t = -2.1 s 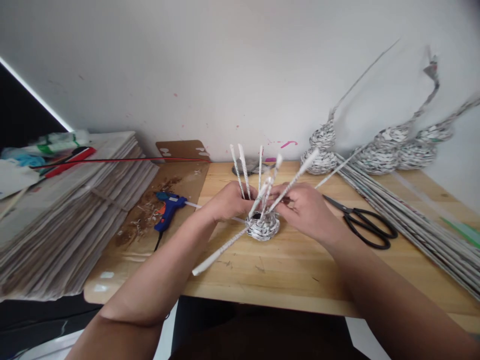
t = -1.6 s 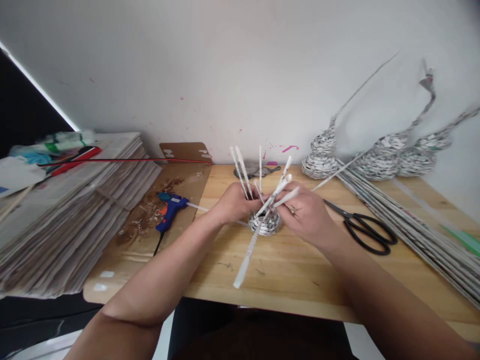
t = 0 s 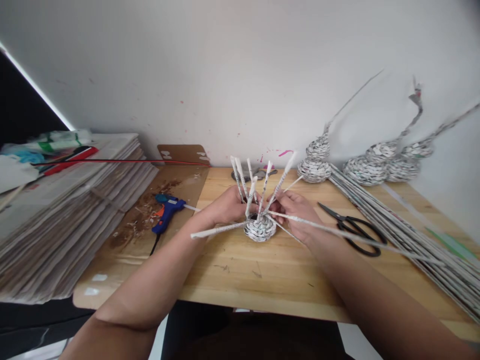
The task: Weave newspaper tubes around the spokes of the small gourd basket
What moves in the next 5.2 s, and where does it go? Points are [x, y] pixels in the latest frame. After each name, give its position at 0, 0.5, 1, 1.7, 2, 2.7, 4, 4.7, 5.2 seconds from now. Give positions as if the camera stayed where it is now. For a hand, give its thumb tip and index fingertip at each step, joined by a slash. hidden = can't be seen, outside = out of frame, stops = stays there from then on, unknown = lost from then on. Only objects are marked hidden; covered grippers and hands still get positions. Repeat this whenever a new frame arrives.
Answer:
small woven newspaper gourd basket with spokes: [259, 226] [262, 228] [262, 228] [259, 221] [255, 220] [257, 219] [261, 215] [262, 217] [261, 220]
long newspaper weaving tube: [345, 234] [360, 234] [360, 249] [327, 187] [338, 191] [330, 259] [348, 223] [352, 223] [351, 220]
left hand: [265, 212]/[265, 211] [265, 218]/[265, 215] [268, 218]/[267, 213] [262, 202]/[258, 202] [260, 197]/[255, 198] [261, 203]/[256, 200] [266, 198]/[257, 193] [260, 206]/[265, 193] [267, 213]/[266, 198]
right hand: [273, 188]/[271, 201] [273, 188]/[270, 201] [273, 190]/[269, 200] [264, 203]/[262, 203] [266, 207]/[260, 206] [264, 207]/[261, 207] [265, 198]/[268, 201] [262, 202]/[265, 205] [261, 205]/[263, 207]

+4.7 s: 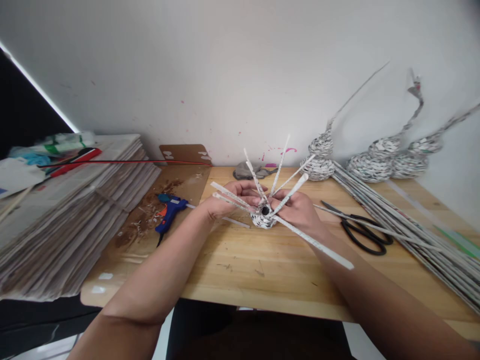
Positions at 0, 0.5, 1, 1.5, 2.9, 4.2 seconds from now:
long newspaper weaving tube: [356, 221] [355, 218] [355, 216] [355, 215] [361, 218] [355, 171]
left hand: [262, 204]/[267, 191] [269, 212]/[268, 197] [269, 207]/[266, 199] [271, 206]/[265, 202] [273, 212]/[270, 210] [268, 207]/[263, 203]
right hand: [264, 201]/[267, 204] [263, 204]/[265, 206] [268, 200]/[269, 202] [271, 198]/[273, 201] [275, 201]/[268, 202] [269, 204]/[270, 207]

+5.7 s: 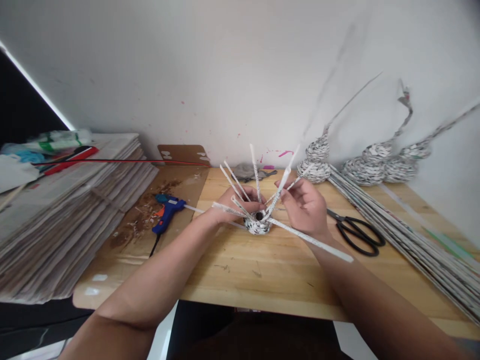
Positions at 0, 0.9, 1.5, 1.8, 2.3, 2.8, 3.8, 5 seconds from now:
small woven newspaper gourd basket with spokes: [258, 222] [262, 228] [261, 225] [260, 221] [258, 216] [258, 214] [257, 212] [262, 218]
long newspaper weaving tube: [311, 120] [245, 126] [328, 134] [355, 184] [348, 192] [348, 213] [329, 198] [325, 193]
left hand: [267, 209]/[265, 205] [275, 217]/[266, 211] [274, 212]/[268, 210] [267, 202]/[262, 202] [263, 195]/[259, 195] [261, 191]/[255, 191] [261, 195]/[252, 193] [266, 202]/[267, 200]
right hand: [279, 190]/[280, 188] [274, 190]/[275, 197] [278, 185]/[273, 188] [296, 176]/[279, 185] [265, 201]/[264, 196] [265, 201]/[272, 206] [265, 198]/[267, 199] [266, 198]/[266, 208]

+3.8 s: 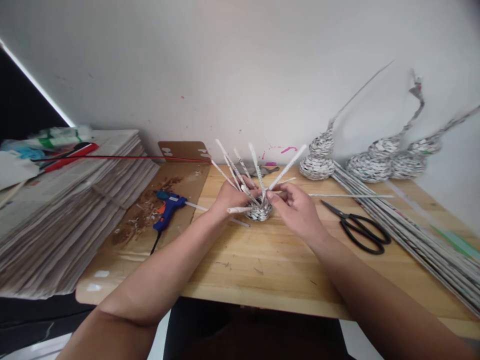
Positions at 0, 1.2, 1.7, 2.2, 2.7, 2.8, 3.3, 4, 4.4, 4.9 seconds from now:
small woven newspaper gourd basket with spokes: [259, 209] [264, 215] [264, 215] [271, 218] [270, 220] [268, 220] [267, 218] [263, 215] stops
long newspaper weaving tube: [334, 195] [330, 189] [330, 191] [333, 189] [337, 190] [335, 190] [334, 192] [349, 169] [361, 190] [362, 202]
left hand: [263, 192]/[254, 190] [269, 198]/[270, 197] [267, 202]/[266, 200] [272, 203]/[272, 201] [275, 207]/[272, 203] [276, 207]/[272, 201] [270, 203]/[265, 202] [266, 200]/[262, 198] [264, 201]/[261, 199] [265, 201]/[266, 200]
right hand: [267, 195]/[269, 195] [268, 194]/[268, 205] [272, 193]/[273, 196] [275, 190]/[275, 193] [276, 192]/[275, 194] [275, 193]/[275, 196] [276, 186]/[277, 204] [275, 191]/[274, 198] [278, 210]/[278, 207] [274, 205]/[272, 207]

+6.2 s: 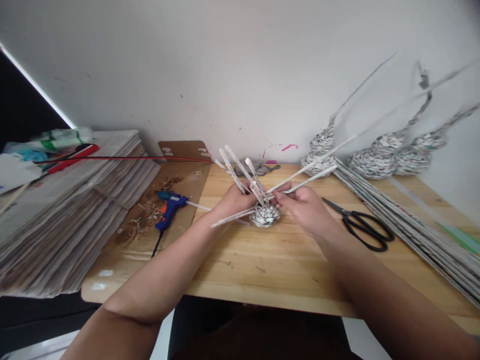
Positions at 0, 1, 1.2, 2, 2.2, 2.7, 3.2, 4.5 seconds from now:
small woven newspaper gourd basket with spokes: [266, 214] [267, 225] [266, 225] [265, 211] [265, 213] [266, 210] [267, 212] [265, 215]
long newspaper weaving tube: [356, 136] [367, 232] [365, 279] [362, 211] [367, 200] [351, 221] [361, 184] [356, 173]
left hand: [268, 195]/[265, 196] [275, 208]/[274, 200] [275, 208]/[274, 205] [267, 189]/[264, 190] [268, 192]/[265, 193] [264, 188]/[260, 188] [267, 190]/[264, 190] [266, 197]/[261, 197]
right hand: [271, 193]/[273, 195] [281, 193]/[277, 194] [280, 190]/[276, 193] [272, 188]/[271, 197] [271, 192]/[272, 198] [275, 194]/[273, 195] [271, 190]/[268, 192] [267, 196]/[268, 201]

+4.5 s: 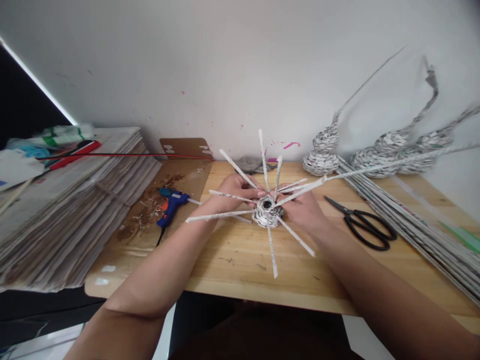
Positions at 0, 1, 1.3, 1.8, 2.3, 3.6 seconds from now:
long newspaper weaving tube: [360, 171] [364, 164] [364, 173] [304, 168] [316, 176] [336, 189]
left hand: [268, 195]/[262, 194] [271, 198]/[262, 194] [269, 194]/[257, 192] [267, 192]/[265, 186] [267, 200]/[264, 201] [281, 203]/[272, 200]
right hand: [269, 194]/[269, 199] [273, 195]/[277, 197] [274, 192]/[278, 198] [270, 192]/[271, 194] [264, 202]/[265, 199] [278, 184]/[277, 190]

